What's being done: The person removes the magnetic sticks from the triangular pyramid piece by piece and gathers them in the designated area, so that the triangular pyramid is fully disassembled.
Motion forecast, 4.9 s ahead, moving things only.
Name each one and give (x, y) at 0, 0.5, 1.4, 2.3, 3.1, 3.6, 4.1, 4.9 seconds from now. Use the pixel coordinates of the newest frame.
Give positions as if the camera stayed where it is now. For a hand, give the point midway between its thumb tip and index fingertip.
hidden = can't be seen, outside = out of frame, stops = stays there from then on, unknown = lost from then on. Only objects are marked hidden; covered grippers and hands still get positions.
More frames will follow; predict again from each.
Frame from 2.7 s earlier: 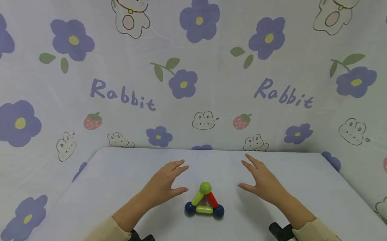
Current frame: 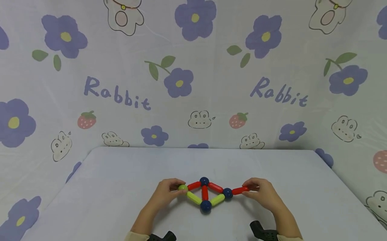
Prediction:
green magnetic ball: (183, 189) (185, 194) (185, 193) (185, 193) (184, 193) (185, 193) (185, 194) (160, 169)
yellow-green magnetic stick: (194, 198) (196, 201) (196, 200) (192, 208) stops
red magnetic stick: (241, 190) (243, 195) (244, 194) (244, 194) (244, 194) hidden hidden (249, 200)
left hand: (191, 181) (192, 186) (192, 185) (192, 184) (192, 184) (192, 185) (192, 185) (168, 162)
right hand: (241, 183) (244, 188) (202, 186) (192, 201) (195, 184) (195, 178) (199, 178) (201, 183)

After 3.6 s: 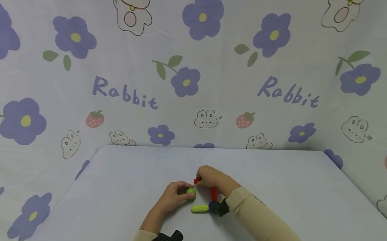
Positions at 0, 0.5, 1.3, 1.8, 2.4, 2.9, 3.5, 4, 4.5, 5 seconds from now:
green magnetic ball: (191, 193) (191, 193) (167, 168) (164, 164) stops
yellow-green magnetic stick: (200, 209) (200, 209) (200, 208) (200, 208) (200, 208) (200, 208) (201, 212) (200, 208) (200, 209) (182, 197)
red magnetic stick: (198, 181) (199, 184) (202, 184) (202, 184) (202, 185) (202, 185) (202, 185) (202, 185) (202, 185) (210, 183)
red magnetic stick: (214, 194) (214, 194) (214, 198) (214, 189) (214, 192) (214, 192) (214, 192) (214, 192) (214, 192) (221, 191)
dark blue magnetic ball: hidden hidden hidden (214, 182) (214, 183) (214, 183) (214, 183) (214, 183) (214, 183) (222, 181)
left hand: (198, 185) (198, 185) (174, 162) (171, 158) (169, 160) (190, 183) (204, 203) (203, 199) (200, 200) (184, 189)
right hand: (201, 178) (205, 178) (207, 183) (211, 200) (211, 201) (211, 200) (211, 200) (211, 202) (211, 202) (217, 199)

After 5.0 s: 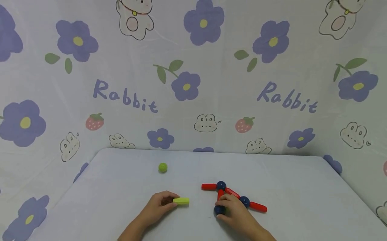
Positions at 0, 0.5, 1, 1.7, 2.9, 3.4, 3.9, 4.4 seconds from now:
yellow-green magnetic stick: (181, 202) (178, 202) (153, 190) (143, 176) stops
red magnetic stick: (209, 187) (209, 187) (209, 187) (209, 187) (205, 193) (200, 201) (201, 206) (206, 215)
red magnetic stick: (220, 195) (220, 195) (220, 195) (220, 195) (218, 200) (215, 209) (218, 217) (233, 221)
red magnetic stick: (232, 193) (232, 194) (232, 194) (232, 194) (230, 197) (226, 201) (227, 207) (230, 207)
red magnetic stick: (258, 208) (258, 208) (258, 208) (258, 208) (256, 209) (253, 208) (254, 208) (242, 190)
dark blue magnetic ball: (220, 211) (219, 211) (219, 211) (219, 211) (218, 216) (219, 225) (226, 232) (249, 230)
dark blue magnetic ball: (221, 185) (221, 186) (221, 186) (221, 186) (217, 190) (212, 196) (213, 205) (220, 214)
dark blue magnetic ball: (244, 202) (244, 202) (244, 202) (244, 202) (242, 204) (240, 207) (241, 210) (239, 200)
left hand: (183, 193) (180, 193) (159, 183) (149, 171) (172, 175) (203, 192) (203, 198) (209, 206)
right hand: (216, 203) (216, 203) (216, 203) (217, 204) (216, 210) (215, 217) (220, 225) (241, 219)

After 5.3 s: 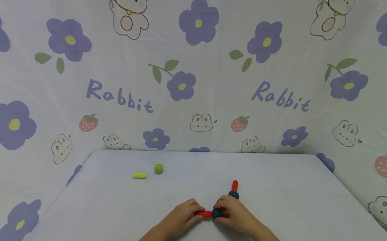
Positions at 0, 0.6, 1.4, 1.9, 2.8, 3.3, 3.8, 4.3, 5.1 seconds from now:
yellow-green magnetic stick: (239, 206) (239, 202) (239, 202) (237, 202) hidden hidden hidden (243, 209) (233, 214)
red magnetic stick: (204, 214) (204, 213) (204, 213) (196, 212) (179, 202) (146, 187) (139, 183) stops
red magnetic stick: (226, 216) (226, 216) (226, 216) (225, 217) (230, 215) (230, 215) (230, 215) (236, 218) (219, 211)
red magnetic stick: (235, 186) (235, 186) (235, 186) (232, 186) (238, 185) (238, 185) (238, 185) (238, 185) (252, 197)
dark blue magnetic ball: hidden hidden hidden hidden hidden hidden hidden (252, 222) (228, 224)
dark blue magnetic ball: (217, 214) (217, 214) (217, 214) (217, 216) (221, 213) (221, 213) (221, 213) (221, 214) (212, 198)
left hand: (207, 205) (208, 205) (206, 205) (200, 202) (183, 194) (153, 182) (146, 178) (144, 177) (162, 181)

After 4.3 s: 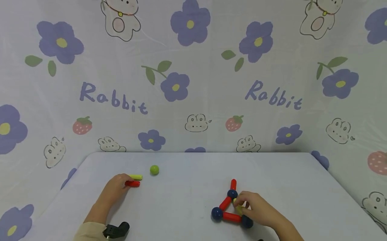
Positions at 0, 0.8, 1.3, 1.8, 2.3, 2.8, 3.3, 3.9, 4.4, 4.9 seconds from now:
yellow-green magnetic stick: (238, 208) (229, 213) (218, 211) (211, 209) (211, 217) (210, 219) (216, 223) (214, 225) stops
red magnetic stick: (232, 218) (215, 211) (206, 201) (203, 198) (203, 198) (204, 198) (204, 204) (205, 201) (206, 206) (205, 206)
red magnetic stick: (226, 203) (221, 200) (214, 195) (212, 193) (215, 195) (214, 196) hidden hidden hidden hidden
red magnetic stick: (233, 185) (247, 196) (249, 211) (246, 215) hidden hidden hidden hidden hidden hidden
dark blue magnetic ball: (247, 221) (223, 224) (204, 216) (199, 210) (195, 208) (196, 209) (198, 213) (200, 217) (200, 215) (183, 187)
dark blue magnetic ball: (216, 214) (207, 198) (207, 190) (208, 187) (210, 188) (209, 188) hidden hidden hidden hidden
left hand: (140, 179) (157, 182) (192, 199) (203, 202) (201, 199) (201, 200) (204, 205) (206, 209) (205, 207) (189, 180)
right hand: (235, 201) (227, 209) (213, 205) (209, 202) (208, 211) (206, 211) (206, 195) (206, 195) (206, 194) (209, 195)

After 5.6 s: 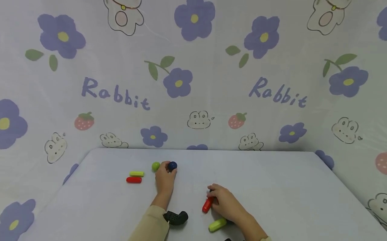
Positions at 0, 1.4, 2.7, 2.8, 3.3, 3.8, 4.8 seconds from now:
yellow-green magnetic stick: (217, 225) (218, 227) (240, 223) (240, 223) hidden hidden (239, 223)
red magnetic stick: (207, 205) (207, 207) (203, 200) (203, 200) (202, 201) stops
dark blue magnetic ball: (211, 192) (209, 195) (215, 200) stops
left hand: (179, 161) (210, 198) (206, 191) (206, 192) (206, 193) (206, 193) (203, 188)

